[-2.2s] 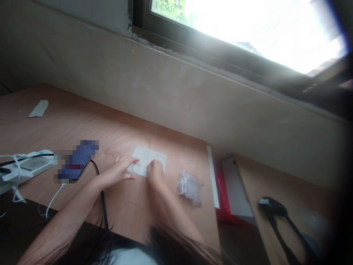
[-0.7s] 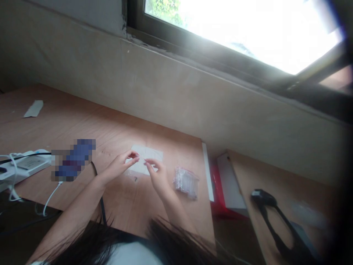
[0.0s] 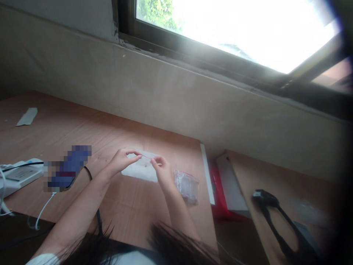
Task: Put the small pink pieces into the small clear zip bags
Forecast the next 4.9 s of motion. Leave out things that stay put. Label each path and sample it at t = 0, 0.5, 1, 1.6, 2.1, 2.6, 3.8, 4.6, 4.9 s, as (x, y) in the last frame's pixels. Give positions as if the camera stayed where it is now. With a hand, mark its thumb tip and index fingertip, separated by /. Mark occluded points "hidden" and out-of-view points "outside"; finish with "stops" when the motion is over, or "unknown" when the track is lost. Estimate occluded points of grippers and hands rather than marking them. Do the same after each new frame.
small clear zip bag: (146, 161) (146, 167) (147, 171) (198, 193) (183, 174) hidden hidden hidden hidden
stack of small clear zip bags: (186, 186) (186, 186) (186, 186) (186, 186) (174, 170) (175, 171) (178, 169) stops
left hand: (142, 156)/(142, 157) (147, 161)/(146, 163) (145, 159)/(144, 162) (121, 178)/(122, 175) (122, 178)/(123, 175) (121, 178)/(123, 175) (123, 173)/(125, 173) stops
right hand: (153, 159)/(152, 161) (149, 161)/(148, 164) (149, 166)/(146, 169) (199, 191)/(204, 190) (184, 173)/(191, 171) (165, 174)/(169, 164) (163, 184)/(162, 187) stops

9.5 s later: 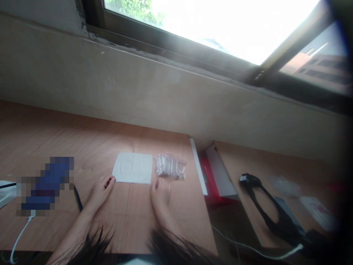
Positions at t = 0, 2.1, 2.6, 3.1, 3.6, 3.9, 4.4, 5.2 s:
small clear zip bag: hidden (177, 172) (142, 180) (132, 176) (123, 177) (123, 172) (124, 169) (120, 172)
left hand: (114, 180)/(115, 179) (113, 180)/(116, 181) (121, 176)/(128, 174) (122, 178)/(123, 179) (125, 175)/(125, 179) (120, 168)/(120, 171) (116, 168)/(119, 165) (112, 173)/(112, 174)
right hand: (158, 181)/(157, 186) (182, 176)/(182, 176) (154, 181)/(150, 180) (142, 172)/(147, 169) (125, 170)/(127, 178) (131, 172)/(133, 178) (130, 168)/(128, 170) (127, 174)/(129, 175)

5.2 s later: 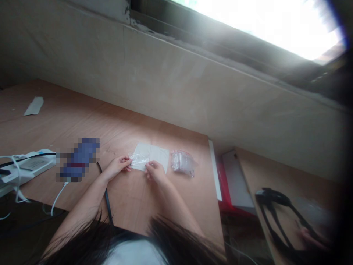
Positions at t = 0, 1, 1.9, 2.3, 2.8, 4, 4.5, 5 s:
small clear zip bag: (140, 160) (141, 161) (144, 161) (150, 160) (158, 168) (158, 168) (157, 169) (159, 167)
left hand: (133, 161)/(132, 162) (135, 158)/(130, 165) (138, 161)/(135, 163) (140, 154)/(141, 156) (153, 161)/(149, 166) (155, 161)/(151, 168) (160, 164)/(156, 169) (156, 162)/(154, 166)
right hand: (146, 164)/(147, 165) (147, 163)/(148, 166) (152, 162)/(151, 163) (161, 162)/(158, 158) (168, 164)/(167, 161) (163, 165)/(165, 167) (160, 164)/(161, 167) (164, 163)/(164, 168)

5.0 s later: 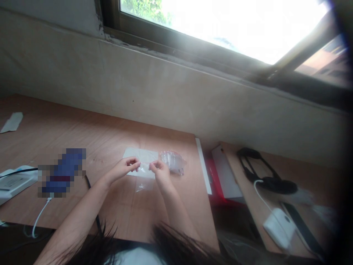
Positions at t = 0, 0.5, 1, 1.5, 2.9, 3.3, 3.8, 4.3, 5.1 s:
small clear zip bag: (144, 168) (142, 172) (142, 170) (146, 156) (147, 141) stops
small clear zip bag: hidden hidden hidden hidden (175, 166) (181, 168) (144, 166) (131, 163) (135, 167)
left hand: (141, 164)/(140, 168) (143, 164)/(141, 171) (139, 165)/(136, 173) (125, 161)/(128, 165) (124, 170)/(126, 172) (124, 168)/(125, 172) (137, 170)/(139, 170) (134, 169)/(132, 171) (135, 166)/(134, 170)
right hand: (150, 164)/(151, 169) (145, 165)/(146, 169) (148, 163)/(149, 170) (147, 160)/(148, 162) (179, 169)/(179, 168) (186, 163)/(184, 160) (152, 166)/(151, 163) (138, 166)/(139, 169) (135, 168)/(133, 166)

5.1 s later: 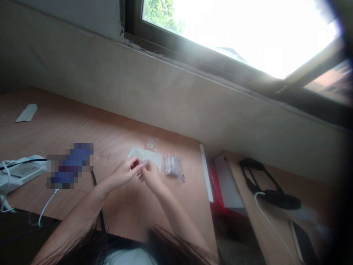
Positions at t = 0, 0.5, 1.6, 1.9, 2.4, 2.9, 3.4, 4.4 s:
small clear zip bag: (142, 166) (136, 168) (130, 165) (133, 165) (134, 165) (134, 164) (128, 163) (127, 161)
left hand: (143, 166)/(141, 169) (131, 164)/(131, 168) (125, 163)/(122, 169) (126, 162)/(125, 168) (130, 162)/(128, 165) (130, 162)/(128, 165) (123, 162)/(124, 163) (122, 162)/(122, 163)
right hand: (141, 168)/(139, 165) (143, 170)/(142, 165) (140, 169)/(140, 171) (140, 169)/(141, 171) (140, 169)/(141, 172) (140, 169)/(141, 170) (159, 153)/(158, 152) (156, 148)/(155, 145)

